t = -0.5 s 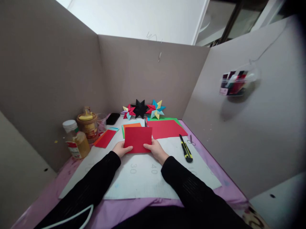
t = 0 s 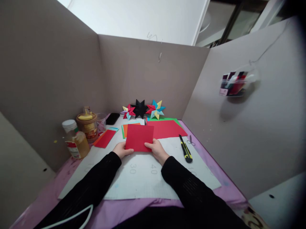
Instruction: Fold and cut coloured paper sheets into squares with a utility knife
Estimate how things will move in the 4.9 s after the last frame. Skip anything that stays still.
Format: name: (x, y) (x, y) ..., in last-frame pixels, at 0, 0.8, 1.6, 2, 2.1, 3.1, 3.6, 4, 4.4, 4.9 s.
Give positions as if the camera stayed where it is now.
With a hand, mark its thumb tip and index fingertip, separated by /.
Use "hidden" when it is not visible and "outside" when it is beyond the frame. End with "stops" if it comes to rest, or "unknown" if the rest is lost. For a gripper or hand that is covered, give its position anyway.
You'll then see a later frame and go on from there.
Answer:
folded red paper sheet: (140, 138) (136, 129) (136, 128) (139, 132) (141, 132) (136, 141) (135, 141) (130, 139) (129, 143) (128, 142)
black and yellow utility knife: (186, 150) (186, 150) (186, 150) (186, 150) (186, 150) (186, 150) (186, 150) (186, 150) (185, 147) (155, 142)
left hand: (135, 150)/(134, 148) (135, 142)/(133, 142) (137, 143)/(134, 142) (136, 146)/(134, 144) (136, 145)/(133, 143) (135, 148)/(135, 141) (132, 144)/(132, 142) (128, 142)/(127, 141) (126, 142)/(124, 136) (133, 150)/(132, 139)
right hand: (145, 144)/(144, 139) (135, 144)/(136, 144) (152, 133)/(153, 137) (150, 136)/(151, 137) (150, 136)/(154, 139) (142, 144)/(142, 138) (146, 140)/(147, 138) (166, 134)/(167, 133) (182, 148)/(184, 142) (154, 144)/(150, 139)

